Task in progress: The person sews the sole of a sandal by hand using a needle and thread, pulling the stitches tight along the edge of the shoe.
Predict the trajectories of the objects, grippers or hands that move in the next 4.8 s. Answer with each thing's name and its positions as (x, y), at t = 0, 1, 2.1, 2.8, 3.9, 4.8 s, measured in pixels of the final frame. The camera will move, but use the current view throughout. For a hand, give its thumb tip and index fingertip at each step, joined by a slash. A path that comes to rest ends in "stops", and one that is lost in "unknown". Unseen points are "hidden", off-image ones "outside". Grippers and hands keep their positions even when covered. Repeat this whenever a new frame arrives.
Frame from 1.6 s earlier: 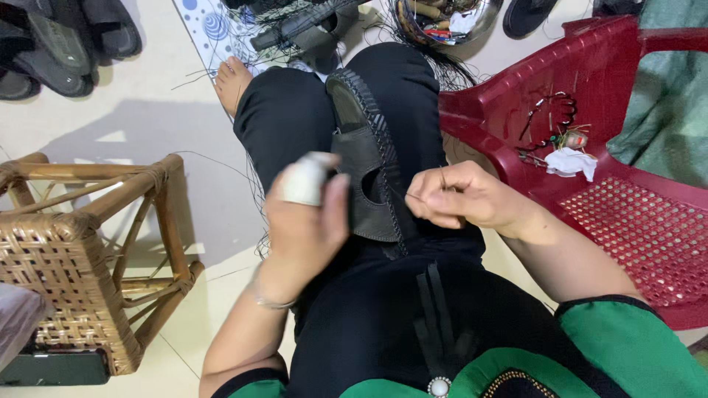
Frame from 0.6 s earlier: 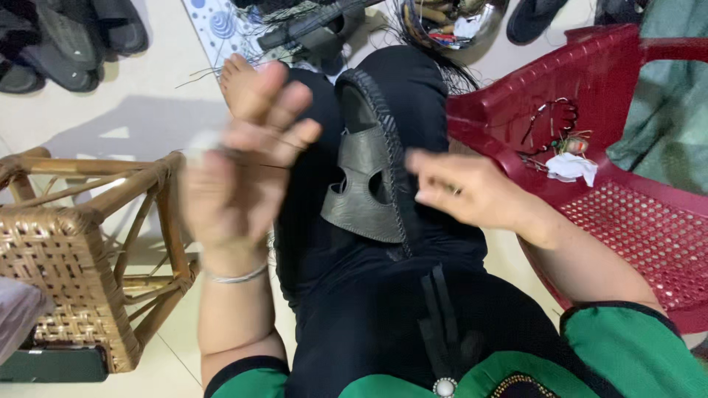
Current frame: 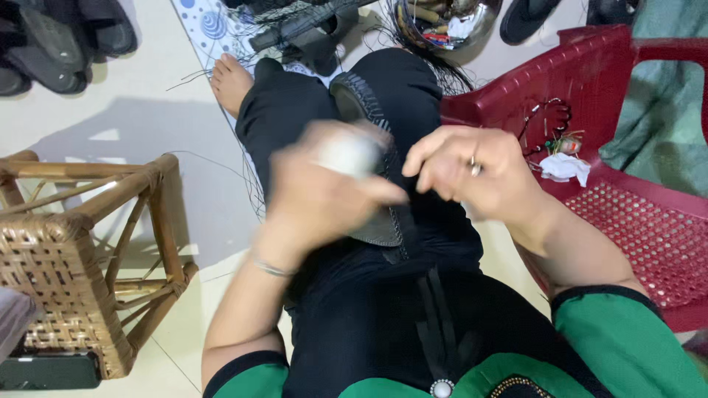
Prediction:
wooden-handled stitching awl: (473, 169) (438, 173) (403, 175) (425, 176) (496, 169) (630, 93)
black sewing thread: hidden hidden hidden (369, 195) (428, 174) (417, 165)
left hand: (364, 178)/(360, 148) (397, 200)/(372, 122) (373, 192)/(373, 163) (374, 196)/(359, 153) (343, 184)/(318, 142) (300, 213)/(295, 199)
right hand: (437, 161)/(427, 178) (458, 187)/(407, 168) (416, 177)/(398, 152) (432, 179)/(410, 180) (482, 184)/(461, 153) (619, 72)/(637, 59)

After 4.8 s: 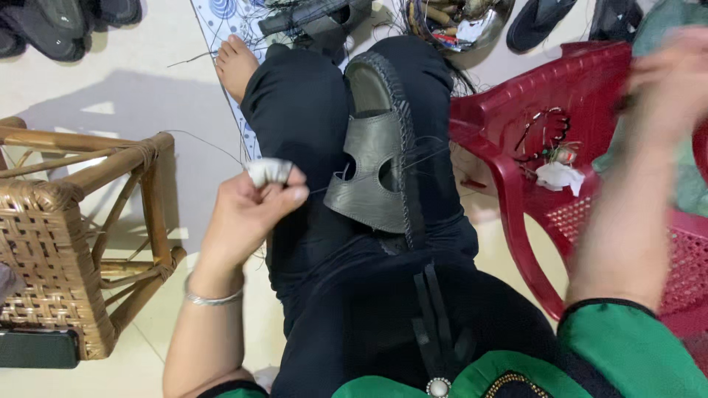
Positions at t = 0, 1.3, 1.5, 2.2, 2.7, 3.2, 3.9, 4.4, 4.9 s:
dark grey slide sandal: (377, 153) (377, 153) (377, 153) (403, 172) (408, 174) (382, 190) (514, 192) (575, 172) (531, 231)
wooden-handled stitching awl: (631, 102) (471, 183) (477, 172) (465, 202) (468, 209) (446, 216) (610, 170) (589, 250) hidden
black sewing thread: (420, 158) (416, 172) (281, 154) (269, 126) (273, 129) (281, 147) stops
left hand: (304, 194)/(299, 180) (408, 182)/(404, 159) (184, 157)/(216, 169) (116, 214)/(155, 214) (178, 211)/(187, 206) (337, 212)/(337, 195) (437, 205)/(465, 152) (503, 109)/(508, 122) (499, 136)/(501, 141)
right hand: (622, 81)/(641, 68) (435, 171)/(421, 175) (428, 196)/(442, 123) (429, 202)/(444, 141) (430, 208)/(446, 149) (415, 218)/(418, 162) (660, 127)/(626, 76) (619, 214)/(607, 213) (619, 227)/(605, 222)

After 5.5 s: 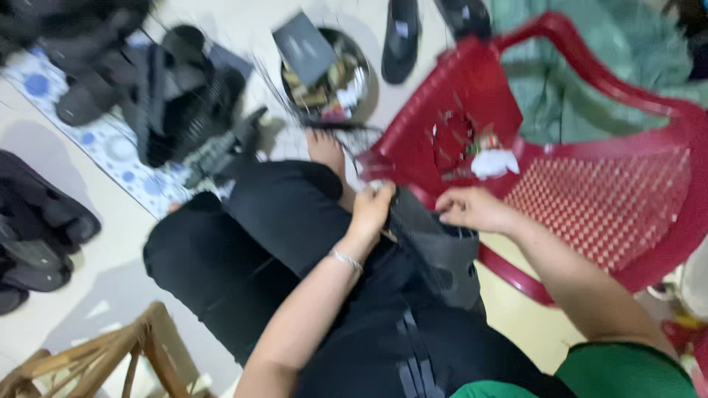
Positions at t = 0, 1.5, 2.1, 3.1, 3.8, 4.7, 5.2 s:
dark grey slide sandal: (438, 249) (432, 247) (391, 184) (291, 250) (292, 261) (283, 264) (281, 263)
wooden-handled stitching awl: hidden hidden (492, 231) hidden (328, 253) (288, 261) (290, 260)
left hand: (396, 184)/(390, 191) (387, 179)/(386, 184) (286, 201)/(285, 190) (177, 373)/outside (278, 268)/(251, 245) (273, 257)/(245, 244) (286, 284)/(280, 301)
right hand: (443, 219)/(438, 207) (439, 212)/(434, 208) (475, 190)/(473, 183) (363, 303)/(343, 262) (339, 256)/(315, 257) (292, 262)/(301, 252) (294, 264)/(296, 254)

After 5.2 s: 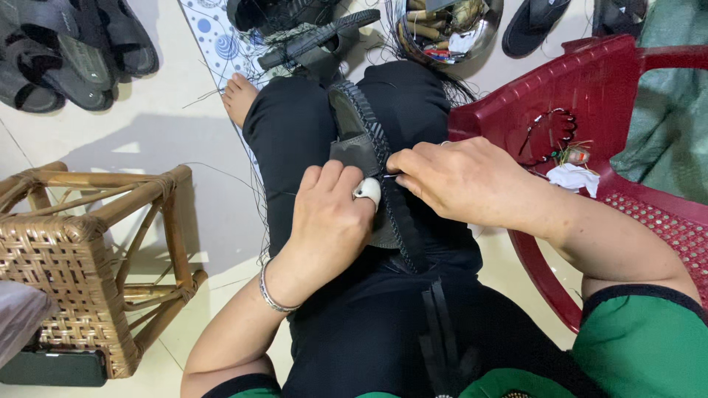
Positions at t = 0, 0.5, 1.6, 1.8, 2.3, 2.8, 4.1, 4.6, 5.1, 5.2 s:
wooden-handled stitching awl: (395, 175) (398, 174) (396, 178) (394, 174) (391, 173) (402, 174) (452, 190) (445, 215) (662, 89) (707, 100)
black sewing thread: hidden hidden hidden hidden (356, 190) (369, 197) (401, 190) (390, 190) (415, 169) (378, 182)
left hand: (374, 197)/(360, 211) (389, 212)/(365, 215) (372, 194)/(358, 197) (374, 200)/(366, 210) (359, 192)/(349, 173) (377, 198)/(365, 172) (380, 206)/(369, 165) (357, 196)/(351, 161) (308, 219)/(286, 224) (305, 233)/(300, 239)
right hand: (398, 180)/(402, 171) (404, 178)/(406, 172) (404, 188)/(405, 177) (409, 182)/(405, 176) (400, 172)/(409, 171) (408, 181)/(395, 173) (420, 197)/(418, 187) (427, 197)/(417, 205) outside/(700, 43) outside

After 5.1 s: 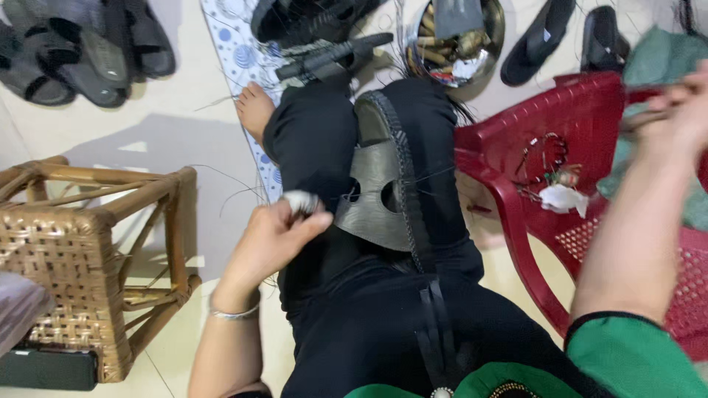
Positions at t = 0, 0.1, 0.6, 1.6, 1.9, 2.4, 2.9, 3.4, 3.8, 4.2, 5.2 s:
wooden-handled stitching awl: (647, 116) (685, 130) (470, 187) (481, 162) (514, 135) (441, 175) (445, 173) (414, 169) (410, 170) (410, 169) (502, 163)
black sewing thread: (426, 177) (387, 189) (420, 189) (417, 166) (392, 178) (360, 194) hidden hidden hidden (393, 201) (436, 173)
left hand: (325, 218)/(303, 223) (322, 232)/(315, 238) (384, 197)/(353, 187) (302, 119)/(307, 107) (318, 227)/(326, 203) (289, 161)/(283, 149) (386, 162)/(362, 151) (388, 176)/(378, 161) (387, 181)/(383, 193) (404, 204)/(403, 197) (386, 196)/(368, 155)
right hand: (692, 79)/(679, 78) outside (442, 193)/(433, 186) (481, 122)/(464, 159) (475, 156)/(481, 105) (449, 187)/(420, 169) (469, 184)/(417, 168) (409, 180)/(421, 172) (412, 180)/(414, 165) (414, 180)/(412, 166) (489, 181)/(464, 157)

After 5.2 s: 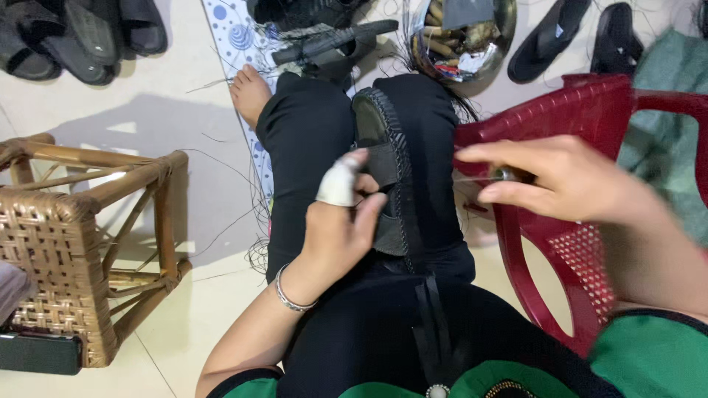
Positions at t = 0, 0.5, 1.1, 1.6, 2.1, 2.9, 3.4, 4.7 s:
wooden-handled stitching awl: (500, 175) (467, 206) outside (466, 185) (524, 125) (440, 171) hidden hidden
black sewing thread: (431, 180) (412, 199) (399, 182) (274, 182) (333, 187) hidden hidden hidden
left hand: (379, 200)/(362, 157) (349, 195)/(340, 168) (308, 234)/(281, 245) (51, 161)/(121, 181) (180, 139)/(183, 162) (394, 217)/(375, 133) (399, 199)/(376, 131) (389, 221)/(388, 216)
right hand: (486, 194)/(462, 165) (431, 210)/(418, 221) outside (428, 192)/(416, 191) (509, 89)/(523, 57) (470, 184)/(410, 168) (393, 190)/(411, 171) (432, 178)/(409, 172)

